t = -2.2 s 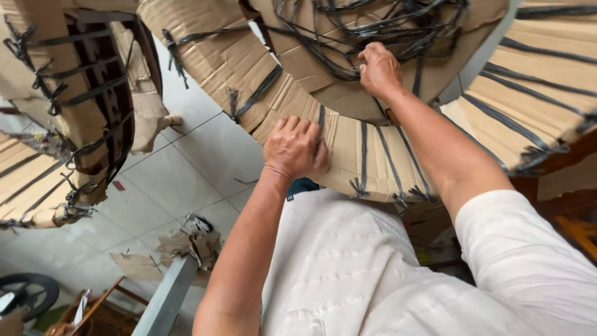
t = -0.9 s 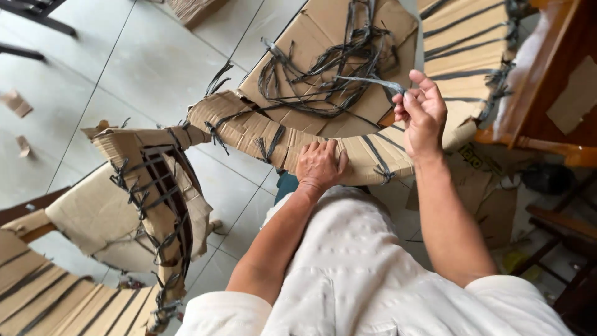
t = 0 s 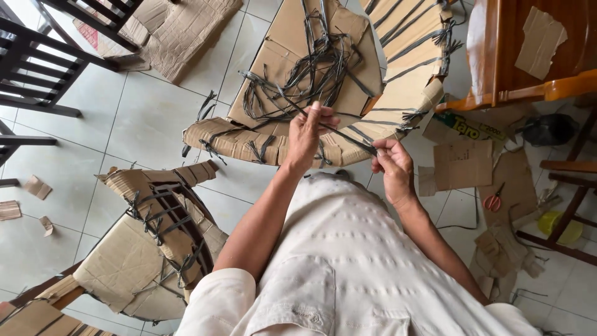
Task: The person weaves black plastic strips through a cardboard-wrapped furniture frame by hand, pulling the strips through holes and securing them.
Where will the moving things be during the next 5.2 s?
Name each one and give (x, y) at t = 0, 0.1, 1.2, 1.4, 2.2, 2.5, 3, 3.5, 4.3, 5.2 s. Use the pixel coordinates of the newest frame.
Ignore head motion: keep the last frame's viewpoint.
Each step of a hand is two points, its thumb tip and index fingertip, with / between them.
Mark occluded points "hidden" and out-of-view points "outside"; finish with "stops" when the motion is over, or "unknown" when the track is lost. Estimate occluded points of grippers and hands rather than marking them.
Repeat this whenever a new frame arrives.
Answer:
black plastic strip: (322, 124) (329, 125) (377, 183) (378, 180) (395, 189) (397, 201) (386, 173) (310, 144) (324, 128) (373, 161)
left hand: (316, 102)/(334, 111) (311, 97)/(333, 114) (345, 153)/(336, 163) (348, 163)/(341, 165) (387, 182)/(378, 192) (396, 191)/(391, 192) (343, 111)/(341, 118) (326, 122)/(326, 126) (322, 104)/(324, 108) (325, 110)/(330, 118)
right hand: (380, 151)/(377, 143) (391, 157)/(390, 149) (434, 213)/(430, 212) (428, 211)/(431, 202) (408, 196)/(407, 195) (406, 204)/(405, 202) (374, 190)/(372, 199) (337, 153)/(338, 159) (334, 173)/(331, 178) (398, 203)/(389, 205)

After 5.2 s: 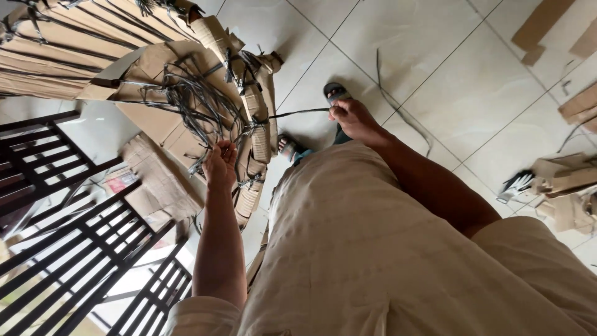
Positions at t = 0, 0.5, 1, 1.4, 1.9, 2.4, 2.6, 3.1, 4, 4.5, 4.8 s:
black plastic strip: (280, 115) (275, 135) (248, 147) (236, 151) (243, 144) (250, 147) (248, 145) (247, 148) (246, 156) (252, 146) (241, 153)
left hand: (215, 146)/(225, 143) (221, 146)/(233, 147) (245, 147)/(251, 141) (257, 150)/(264, 150) (242, 144)/(258, 157) (249, 142)/(250, 152) (250, 138)/(254, 151) (240, 141)/(249, 153) (251, 168)/(250, 165) (239, 155)/(240, 157) (240, 153)/(239, 155)
right hand: (332, 108)/(332, 118) (304, 146)/(309, 151) (250, 156)/(260, 160) (234, 148)/(242, 149) (247, 147)/(249, 146) (256, 144)/(259, 146) (255, 146)/(250, 143) (256, 151)/(254, 147) (251, 150)/(258, 154) (273, 137)/(279, 138) (248, 157)/(255, 159)

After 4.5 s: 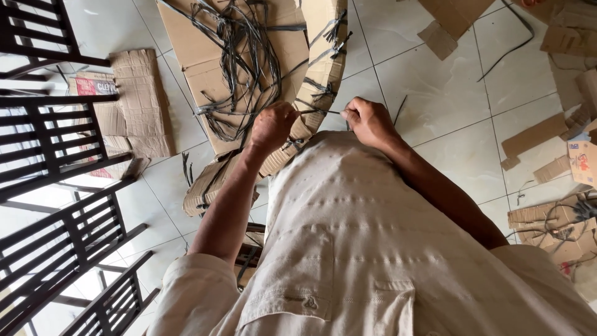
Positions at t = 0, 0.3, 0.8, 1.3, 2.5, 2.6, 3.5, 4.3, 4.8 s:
black plastic strip: (317, 111) (307, 111) (315, 116) (329, 118) (314, 108) (314, 108) (310, 102) (314, 106) (315, 108)
left hand: (299, 113)/(295, 116) (299, 112)/(294, 115) (301, 113)/(297, 116) (317, 106)/(317, 113) (321, 109)/(317, 111) (320, 108)/(316, 111) (313, 115)/(302, 95) (310, 111)/(308, 103) (313, 116)/(313, 111)
right hand: (345, 112)/(347, 116) (320, 117)/(325, 122) (343, 120)/(347, 125) (351, 121)/(354, 128) (323, 108)/(319, 109) (323, 108)/(321, 108) (316, 105)/(315, 102) (317, 111)/(315, 112) (319, 109)/(318, 111)

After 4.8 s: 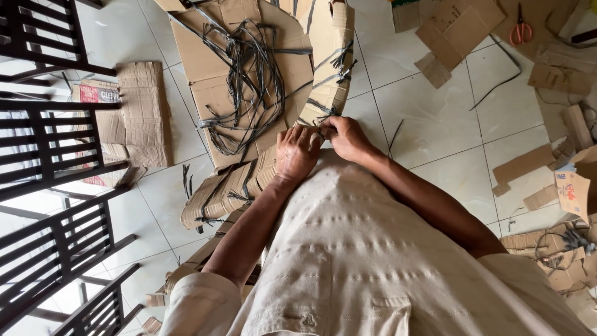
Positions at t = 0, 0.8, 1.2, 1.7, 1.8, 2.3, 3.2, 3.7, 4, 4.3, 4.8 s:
black plastic strip: (317, 128) (320, 129) (322, 133) (307, 141) (303, 143) (288, 151) stops
black plastic strip: hidden hidden hidden hidden hidden hidden (207, 124) (218, 113) (223, 106) (297, 136) (401, 172)
left hand: (316, 136)/(316, 131) (318, 137)/(318, 135) (316, 137)/(317, 136) (314, 144)/(306, 133) (309, 158)/(295, 140) (281, 157)/(270, 151) (230, 127)/(236, 129) (223, 114)/(219, 111) (230, 115)/(232, 108) (307, 154)/(308, 144) (356, 195)/(352, 186)
right hand: (322, 130)/(320, 131) (322, 129)/(322, 131) (330, 130)/(327, 127) (361, 125)/(361, 121) (366, 119)/(366, 114) (303, 88)/(300, 79) (294, 82)/(296, 83) (303, 87)/(301, 83) (296, 89)/(300, 87) (296, 127)/(275, 133) (438, 125)/(418, 126)

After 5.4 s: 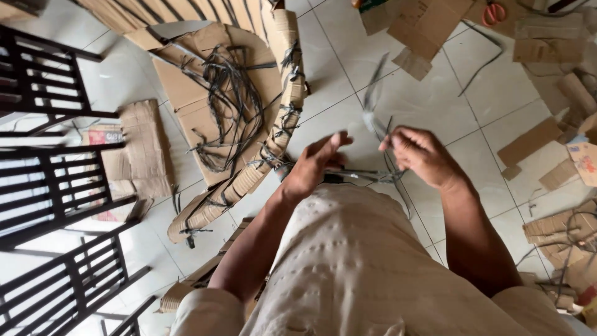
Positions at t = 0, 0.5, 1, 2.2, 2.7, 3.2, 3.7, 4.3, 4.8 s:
black plastic strip: (384, 149) (357, 147) (335, 128) (336, 174) (315, 184) (280, 178) (263, 161) (321, 129) (301, 125)
left hand: (340, 134)/(347, 131) (309, 111)/(321, 115) (212, 96)/(230, 93) (323, 168)/(317, 178) (299, 188)/(301, 192) (257, 183)/(255, 182) (235, 166)/(236, 174) (244, 120)/(251, 127) (255, 120)/(259, 125)
right hand: (395, 135)/(383, 148) (391, 155)/(390, 171) (434, 146)/(437, 165) (350, 172)/(351, 173) (330, 176)/(333, 186) (300, 176)/(303, 175) (284, 154)/(286, 158) (349, 137)/(350, 140) (321, 132)/(318, 137)

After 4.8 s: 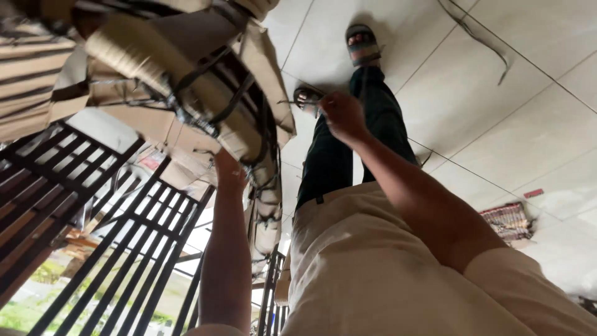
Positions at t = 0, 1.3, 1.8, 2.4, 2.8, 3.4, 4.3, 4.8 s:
black plastic strip: (291, 103) (233, 125) (234, 179) (241, 214) (222, 235) (232, 195) (231, 203) (258, 190)
left hand: (237, 136)/(246, 139) (192, 132)/(203, 124) (115, 232)/(129, 213) (212, 228)/(223, 231) (217, 265)/(219, 253) (232, 197)/(238, 188) (243, 201)/(252, 203) (240, 189)/(245, 186)
right hand: (322, 99)/(322, 104) (293, 117)/(296, 113) (344, 150)/(354, 159) (275, 205)/(263, 196) (230, 219)/(229, 226) (226, 215)/(230, 211) (232, 224)/(218, 190) (274, 193)/(272, 185)

